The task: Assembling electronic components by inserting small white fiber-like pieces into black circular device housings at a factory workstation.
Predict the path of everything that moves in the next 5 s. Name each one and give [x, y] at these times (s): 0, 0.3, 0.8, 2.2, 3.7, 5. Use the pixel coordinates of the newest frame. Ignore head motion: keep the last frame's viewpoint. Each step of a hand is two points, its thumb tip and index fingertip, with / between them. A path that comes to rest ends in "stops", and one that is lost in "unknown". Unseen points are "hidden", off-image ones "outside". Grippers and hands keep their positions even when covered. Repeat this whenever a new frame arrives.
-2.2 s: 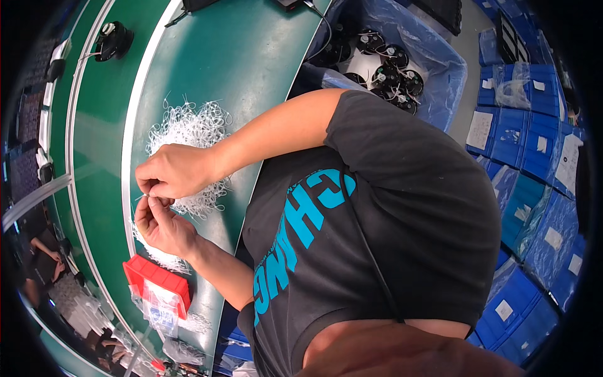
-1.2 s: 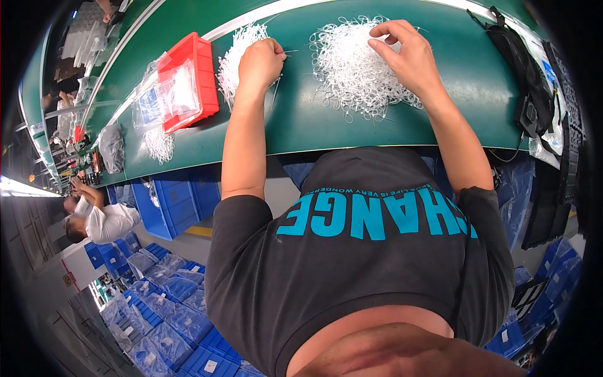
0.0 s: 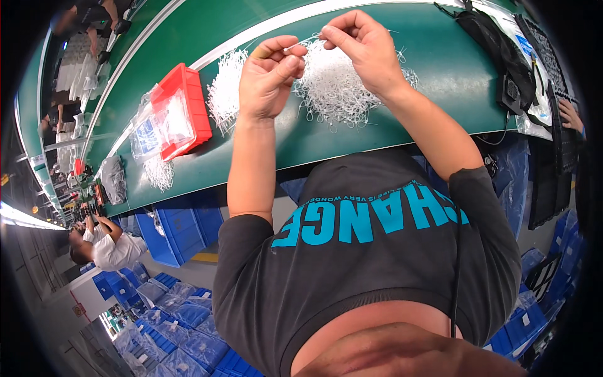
white zip tie: hidden hidden hidden [274, 63] [312, 45] [329, 41]
left hand: [296, 53]/[297, 41] [282, 43]/[282, 35] [312, 49]/[310, 43] [275, 68]/[274, 67] [311, 52]/[310, 47] [305, 58]/[302, 55]
right hand: [323, 33]/[326, 32] [324, 49]/[327, 44] [327, 46]/[327, 40] [346, 41]/[348, 34] [320, 48]/[322, 40] [336, 43]/[338, 37]

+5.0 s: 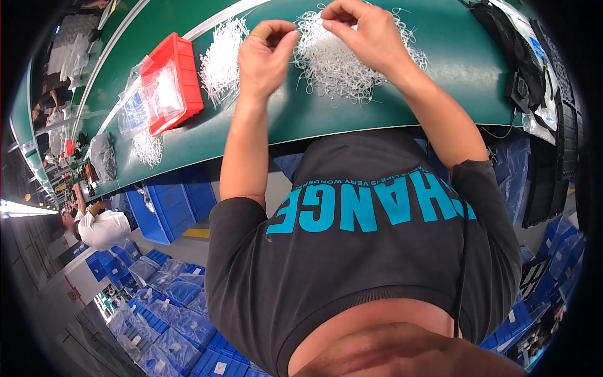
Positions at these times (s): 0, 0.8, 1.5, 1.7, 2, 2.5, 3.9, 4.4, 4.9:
white zip tie: hidden [288, 60] [297, 60] [297, 52] [306, 20] [333, 9] [324, 18] [332, 26] hidden
left hand: [295, 34]/[293, 30] [272, 45]/[271, 45] [294, 60]/[293, 55] [292, 50]/[290, 47] [285, 9]/[285, 6] [325, 17]/[323, 13] [321, 23]/[320, 19] [327, 27]/[326, 21] [244, 3]/[240, 1]
right hand: [329, 19]/[333, 14] [345, 18]/[347, 11] [347, 19]/[349, 11] [346, 22]/[347, 12] [334, 34]/[331, 13] [345, 13]/[344, 7] [330, 20]/[333, 14] [336, 25]/[343, 15] [354, 19]/[354, 14]

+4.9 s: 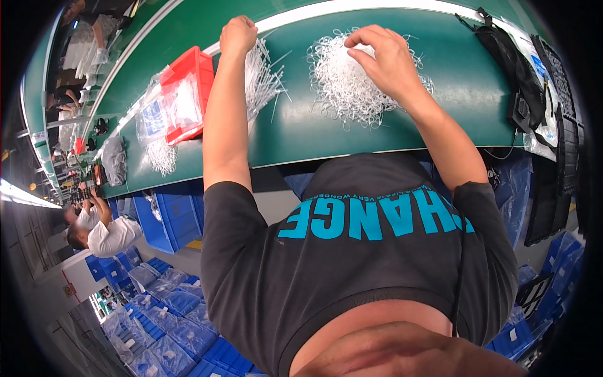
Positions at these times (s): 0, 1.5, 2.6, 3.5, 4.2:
white zip tie: hidden [303, 27] [319, 40] [321, 40] [333, 44]
left hand: [255, 28]/[252, 26] [281, 13]/[279, 8] [310, 40]/[309, 34] [313, 42]/[314, 38] [332, 50]/[330, 45]
right hand: [353, 49]/[352, 44] [327, 37]/[329, 23] [328, 46]/[328, 41] [330, 47]/[331, 43] [339, 46]/[342, 41]

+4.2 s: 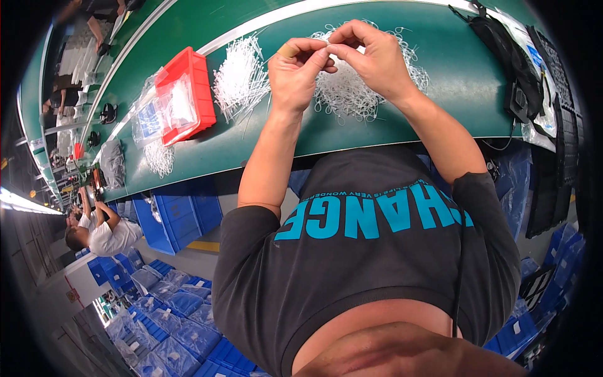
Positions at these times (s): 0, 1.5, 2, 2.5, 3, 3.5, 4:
white zip tie: hidden [304, 31] [308, 33] [314, 33] [321, 36] hidden hidden
left hand: [326, 50]/[324, 44] [292, 29]/[291, 26] [303, 34]/[302, 30] [316, 40]/[314, 36] [318, 39]/[317, 35] [254, 38]/[247, 36] [228, 16]/[227, 18]
right hand: [333, 46]/[336, 41] [315, 34]/[314, 26] [319, 38]/[319, 33] [323, 35]/[324, 29] [324, 37]/[330, 29] [339, 40]/[342, 36] [329, 39]/[332, 34]

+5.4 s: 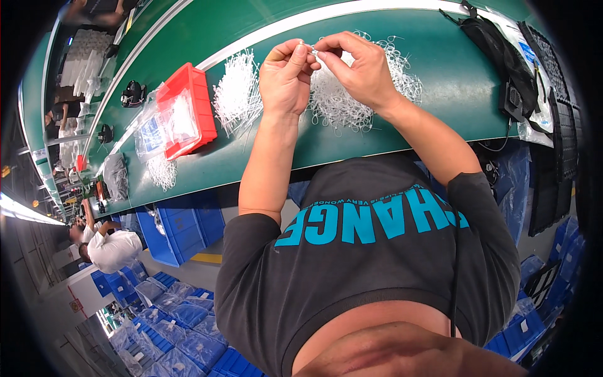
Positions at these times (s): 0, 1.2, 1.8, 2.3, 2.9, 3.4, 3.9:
black round device housing: [133, 94] [133, 94] [133, 94] [133, 94] [133, 94] [133, 94] [151, 22]
white zip tie: [312, 50] hidden [340, 112] [319, 95] hidden hidden hidden
left hand: [298, 47]/[299, 42] [338, 44]/[342, 39] [334, 110]/[334, 103] [316, 107]/[316, 102] [119, 62]/[120, 69] [145, 52]/[153, 63] [150, 34]/[156, 31]
right hand: [326, 51]/[322, 47] [462, 169]/[463, 163] [404, 154]/[405, 140] [328, 91]/[327, 86] [421, 58]/[421, 52] [447, 70]/[447, 65] [379, 50]/[375, 36]

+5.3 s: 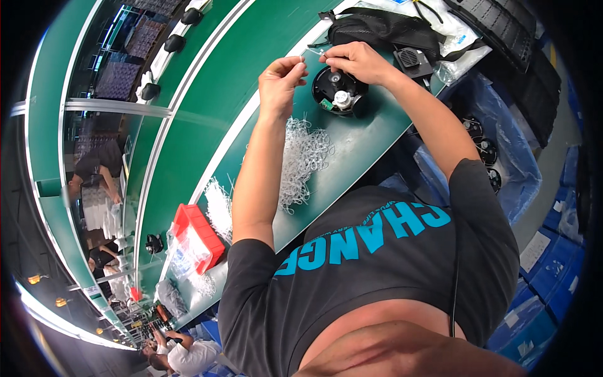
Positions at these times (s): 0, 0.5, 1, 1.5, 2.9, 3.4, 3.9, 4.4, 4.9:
black round device housing: [339, 90] [340, 89] [335, 93] [333, 90] [204, 92] hidden hidden hidden hidden
white zip tie: [309, 55] [317, 56] [327, 70] [325, 67] hidden hidden hidden hidden hidden
left hand: [303, 64]/[300, 59] [316, 58]/[314, 52] [328, 73]/[324, 72] [321, 72]/[319, 70] [211, 83]/[219, 86] [232, 143]/[230, 146] [237, 186]/[232, 188] [237, 188]/[236, 188] [220, 182]/[221, 179]
right hand: [331, 60]/[323, 59] [326, 60]/[322, 60] [330, 56]/[327, 58] [332, 66]/[332, 64] [347, 101]/[348, 96] [352, 92]/[352, 89] [356, 92]/[356, 86] [350, 89]/[350, 85] [239, 185]/[239, 178]

